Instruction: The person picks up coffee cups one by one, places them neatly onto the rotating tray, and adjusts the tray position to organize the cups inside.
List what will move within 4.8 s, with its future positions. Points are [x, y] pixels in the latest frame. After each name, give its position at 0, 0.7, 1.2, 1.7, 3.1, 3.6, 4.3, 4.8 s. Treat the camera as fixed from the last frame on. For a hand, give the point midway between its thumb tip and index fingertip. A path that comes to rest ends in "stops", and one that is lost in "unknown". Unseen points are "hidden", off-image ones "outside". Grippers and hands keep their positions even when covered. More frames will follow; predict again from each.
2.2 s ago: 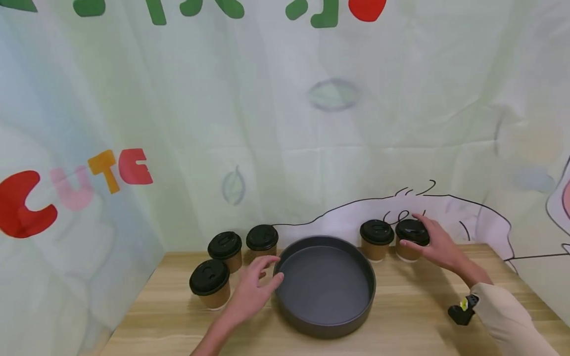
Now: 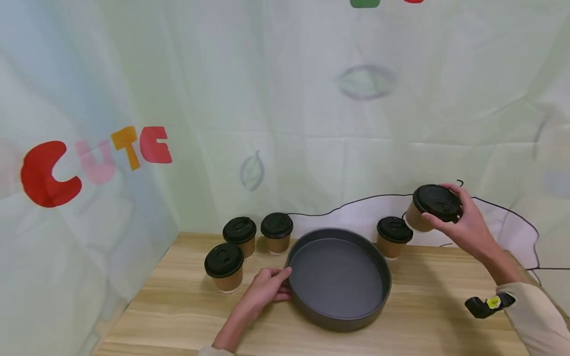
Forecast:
brown coffee cup with black lid: [432, 208] [323, 243] [304, 263] [304, 264] [305, 258] [307, 252] [308, 248] [308, 246]
right hand: [418, 201] [309, 233] [290, 253] [311, 245] [372, 275] [369, 268] [378, 268] [393, 225]

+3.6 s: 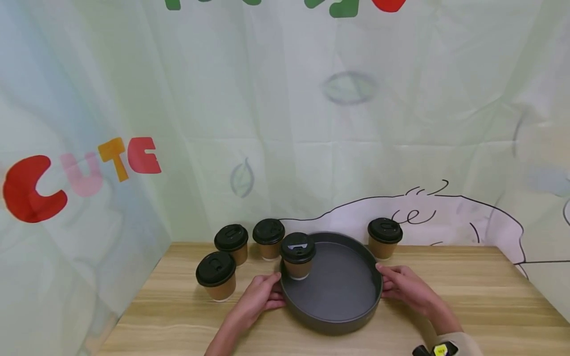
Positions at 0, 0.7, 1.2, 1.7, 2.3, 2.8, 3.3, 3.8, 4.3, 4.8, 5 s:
brown coffee cup with black lid: [384, 238] [384, 238] [384, 238] [382, 238] [383, 228] [354, 231] [324, 260] [312, 278] [306, 281] stops
right hand: [361, 270] [370, 269] [383, 226] [370, 229] [370, 219] [339, 222] [309, 251] [293, 269] [289, 271] [287, 272] [290, 268]

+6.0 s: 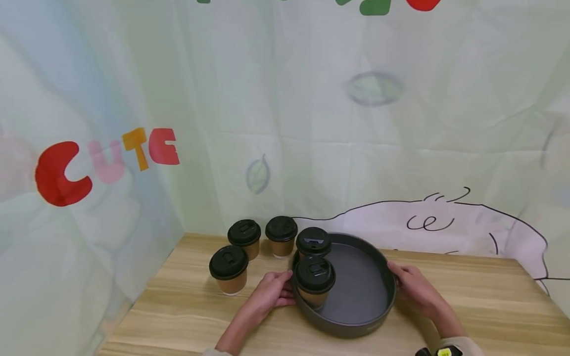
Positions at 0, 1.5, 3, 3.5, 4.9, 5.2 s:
brown coffee cup with black lid: [313, 247] [339, 241] stops
brown coffee cup with black lid: [315, 282] [311, 254] [313, 250] stops
brown coffee cup with black lid: [230, 270] [230, 270] [230, 270] [234, 268] [307, 268] [313, 272]
left hand: [285, 276] [284, 275] [230, 253] [229, 256] [302, 255] [306, 260]

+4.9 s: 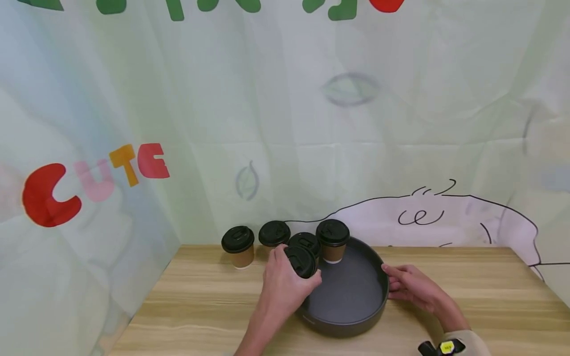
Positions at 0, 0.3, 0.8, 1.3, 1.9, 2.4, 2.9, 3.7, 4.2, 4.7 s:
brown coffee cup with black lid: [332, 240] [332, 240] [332, 240] [332, 240] [332, 240] [334, 241] [346, 243] [359, 250] [363, 253] [366, 257]
brown coffee cup with black lid: [304, 249] [304, 249] [304, 249] [304, 249] [304, 249] [304, 251] [312, 245] [325, 241] [328, 242] [333, 242]
brown coffee cup with black lid: [298, 270] [305, 274] [310, 283] [310, 285] [311, 288] [310, 286] [303, 275] [302, 263] [303, 259] [305, 255]
left hand: [293, 258] [298, 263] [304, 272] [304, 272] [273, 260] [280, 273] stops
right hand: [366, 270] [367, 269] [367, 269] [367, 269] [367, 268] [367, 271] [373, 287] [375, 288] [371, 279] [371, 279]

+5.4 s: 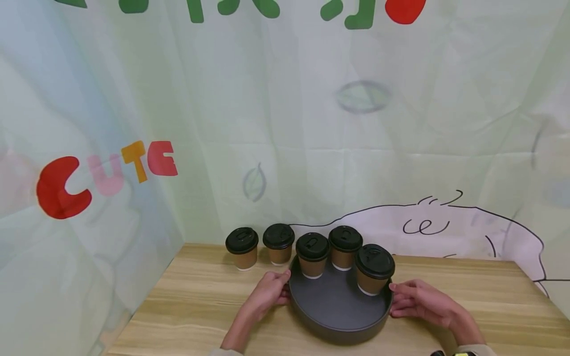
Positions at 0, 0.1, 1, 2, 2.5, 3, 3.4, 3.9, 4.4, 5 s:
brown coffee cup with black lid: [243, 248] [243, 248] [243, 248] [245, 247] [244, 252] [246, 250] [286, 262] [306, 275] [310, 280] [310, 283]
left hand: [283, 276] [283, 276] [248, 238] [238, 233] [240, 239] [243, 238] [281, 246] [303, 259] [305, 265] [307, 269]

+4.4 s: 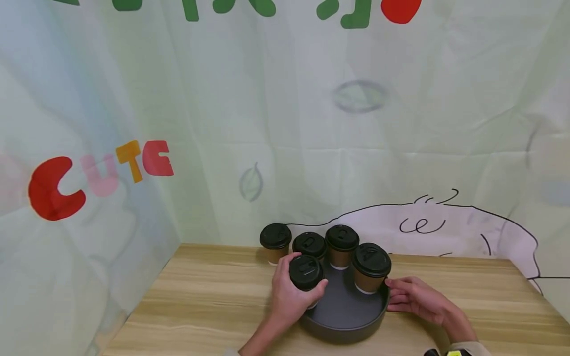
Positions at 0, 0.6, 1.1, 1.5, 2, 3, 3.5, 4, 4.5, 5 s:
brown coffee cup with black lid: [371, 268] [371, 268] [371, 268] [371, 268] [371, 267] [373, 276] [373, 282] [372, 289] [369, 294] [367, 296]
brown coffee cup with black lid: [341, 246] [341, 246] [341, 246] [341, 246] [340, 246] [349, 249] [356, 252] [362, 256] [366, 260] [367, 261]
brown coffee cup with black lid: [309, 252] [309, 252] [309, 252] [309, 252] [309, 253] [316, 250] [322, 247] [329, 246] [334, 247] [335, 246]
brown coffee cup with black lid: [306, 280] [307, 283] [309, 284] [307, 286] [307, 286] [303, 277] [302, 271] [303, 264] [304, 260] [306, 258]
left hand: [302, 265] [304, 269] [305, 270] [294, 258] [277, 267] [280, 273] stops

